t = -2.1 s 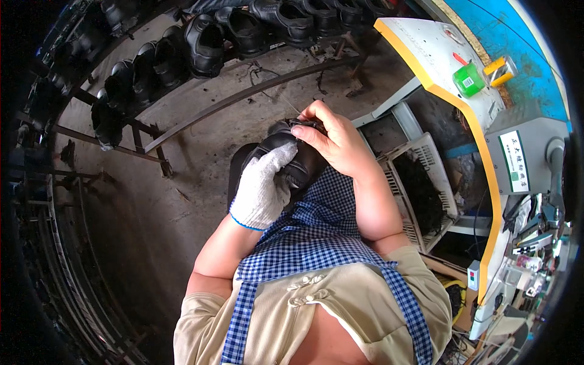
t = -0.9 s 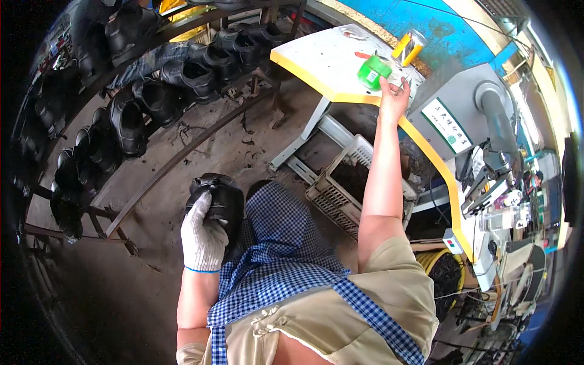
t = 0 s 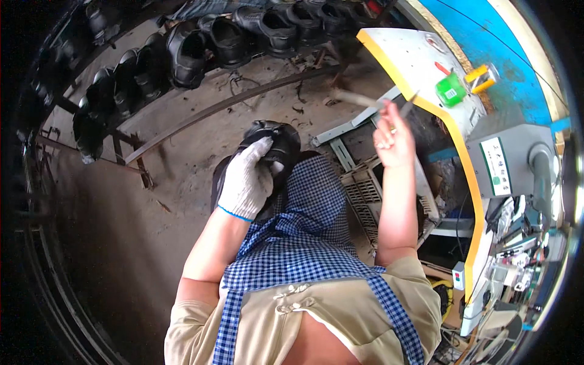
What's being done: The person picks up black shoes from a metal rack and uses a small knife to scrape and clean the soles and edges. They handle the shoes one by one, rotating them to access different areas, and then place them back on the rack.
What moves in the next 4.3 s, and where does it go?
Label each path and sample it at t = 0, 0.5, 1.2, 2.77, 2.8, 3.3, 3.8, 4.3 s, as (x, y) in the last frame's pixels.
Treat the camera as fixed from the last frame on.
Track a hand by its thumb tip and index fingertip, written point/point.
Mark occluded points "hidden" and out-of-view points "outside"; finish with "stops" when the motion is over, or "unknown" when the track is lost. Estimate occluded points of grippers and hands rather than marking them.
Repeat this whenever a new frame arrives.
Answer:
black leather shoe: (272, 155) (269, 156) (268, 156) (266, 165) stops
small yellow-handled knife: (403, 110) (361, 141) hidden (283, 144) (283, 144) (287, 141) (297, 136) (302, 132)
long flat metal file: (358, 99) (308, 131) (472, 93) hidden hidden hidden hidden hidden
left hand: (265, 141)/(269, 133) (263, 143)/(268, 133) (261, 144)/(267, 136) (275, 154)/(283, 146) (274, 153)/(283, 145) (276, 155)/(284, 146) (275, 158)/(281, 147) (270, 158)/(278, 149)
right hand: (395, 107)/(382, 103) (339, 133)/(340, 123) (487, 104)/(486, 103) (293, 147)/(290, 142) (294, 146)/(290, 141) stops

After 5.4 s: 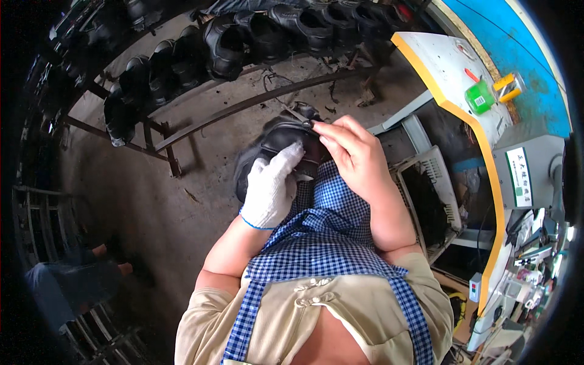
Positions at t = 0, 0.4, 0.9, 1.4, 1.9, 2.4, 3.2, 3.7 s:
black leather shoe: (278, 146) (263, 148) (255, 155) (230, 141) (268, 140) (271, 129) (270, 199) (278, 216)
small yellow-handled knife: (303, 120) (335, 136) (322, 126) hidden hidden hidden (312, 187) (322, 207)
left hand: (295, 147)/(301, 139) (292, 148)/(295, 140) (299, 160)/(296, 143) (267, 132)/(265, 132) (290, 155)/(296, 151) (205, 128)/(179, 111) (291, 188)/(290, 143) (314, 204)/(320, 169)
right hand: (323, 142)/(318, 126) (330, 153)/(342, 147) (308, 143)/(322, 143) (352, 180)/(356, 185) (304, 173)/(305, 115) (332, 180)/(349, 134) (327, 163)/(310, 155) (340, 191)/(343, 184)

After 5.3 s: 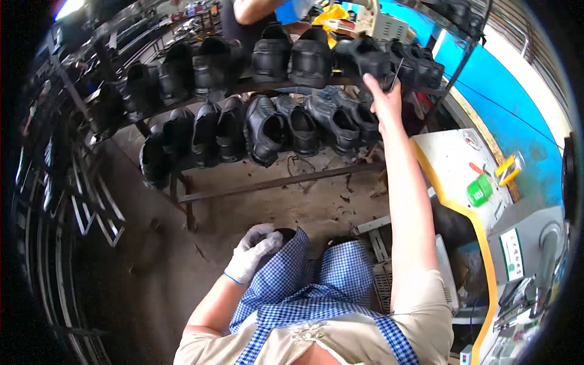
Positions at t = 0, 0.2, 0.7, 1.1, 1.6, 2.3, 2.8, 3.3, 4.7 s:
small yellow-handled knife: (395, 78) (386, 91) (346, 227) (345, 229) (339, 229) (337, 230) (343, 233) (345, 233) (248, 250)
pair of black shoes: (166, 146) (166, 146) (166, 146) (166, 146) (166, 146) (166, 146) (167, 149) (174, 146) (244, 244)
left hand: (274, 242)/(273, 230) (260, 246)/(257, 235) (215, 225)/(218, 224) (161, 176)/(147, 158) (161, 166)/(150, 151) (169, 148)/(163, 140) (168, 150)/(162, 148) (151, 140)/(151, 144) (240, 244)/(252, 239)
right hand: (365, 77)/(380, 74) (366, 84)/(373, 83) (345, 220)/(339, 230) (339, 223)/(337, 231) (334, 223)/(333, 232) (330, 225)/(331, 231) (334, 227)/(334, 235) (332, 229)/(332, 236) (256, 247)/(253, 243)

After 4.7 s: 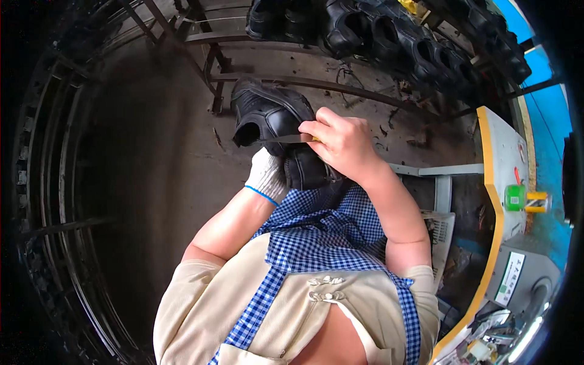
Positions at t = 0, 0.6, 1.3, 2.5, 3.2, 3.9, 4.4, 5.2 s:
small yellow-handled knife: (297, 139) (308, 140) (390, 138) (335, 189) (407, 147) (401, 173) (393, 201) (384, 181)
pair of black shoes: (287, 132) (294, 131) (289, 135) (293, 131) (273, 90) (314, 151) (323, 155) (314, 161)
left hand: (281, 131)/(297, 129) (294, 138)/(308, 137) (283, 130)/(296, 129) (280, 125)/(294, 126) (272, 138)/(266, 121) (286, 176)/(291, 152) (278, 164)/(290, 144) (281, 176)/(294, 158)
right hand: (308, 138)/(307, 131) (329, 146)/(335, 142) (383, 138)/(393, 138) (335, 181)/(343, 177) (390, 147)/(393, 143) (360, 165)/(374, 141) (401, 181)/(403, 169) (407, 179)/(414, 177)

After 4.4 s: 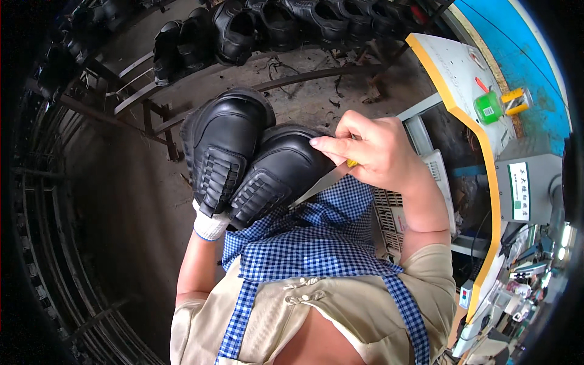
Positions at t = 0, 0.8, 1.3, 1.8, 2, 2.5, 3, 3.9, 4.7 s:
small yellow-handled knife: (328, 179) (312, 163) (303, 154) (305, 173) (304, 173) (302, 173) (310, 164) (331, 129) (293, 44)
pair of black shoes: (251, 164) (255, 169) (266, 182) (257, 188) (263, 184) (266, 187) (266, 189) (127, 114) (114, 105)
left hand: (229, 186)/(230, 164) (235, 196)/(236, 176) (243, 207)/(246, 183) (242, 197)/(246, 168) (240, 203)/(243, 175) (242, 209)/(248, 185) (245, 211)/(249, 187) (118, 137)/(120, 144) (118, 71)/(104, 80)
right hand: (332, 155)/(322, 144) (343, 148)/(350, 142) (310, 139)/(298, 131) (312, 160)/(317, 148) (309, 150)/(317, 138) (314, 153)/(308, 146) (311, 157)/(314, 144) (321, 140)/(321, 136) (289, 52)/(291, 44)

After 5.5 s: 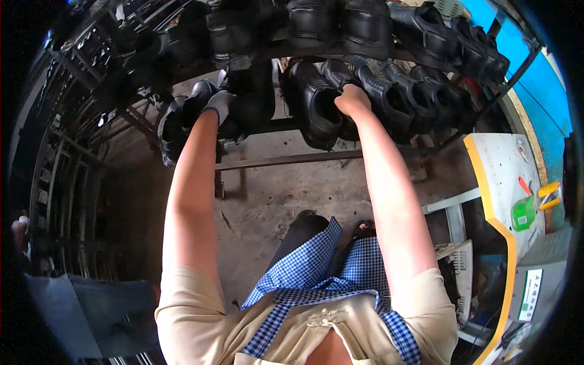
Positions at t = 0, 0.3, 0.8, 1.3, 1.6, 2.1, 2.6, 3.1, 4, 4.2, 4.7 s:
small yellow-handled knife: (339, 92) (329, 86) (386, 203) (354, 271) (353, 272) (368, 244) (351, 254) (394, 226) (290, 261) (289, 259) (283, 249)
pair of black shoes: (246, 100) (245, 117) (295, 213) (299, 244) (300, 246) (311, 255) (311, 260) (307, 257) (271, 230) (273, 231) (273, 226)
left hand: (237, 102)/(239, 102) (232, 116)/(240, 116) (265, 238)/(267, 216) (266, 249)/(274, 229) (266, 255)/(277, 236) (275, 257)/(283, 237) (275, 254)/(284, 235) (270, 254)/(277, 236) (271, 225)/(286, 221) (274, 224)/(288, 220) (277, 224)/(292, 220)
right hand: (343, 98)/(344, 95) (328, 92)/(339, 89) (365, 210)/(362, 194) (372, 270)/(378, 260) (365, 264)/(371, 260) (366, 234)/(363, 226) (362, 251)/(368, 239) (377, 235)/(383, 232) (301, 245)/(285, 241) (302, 243)/(293, 238) (300, 238)/(300, 235)

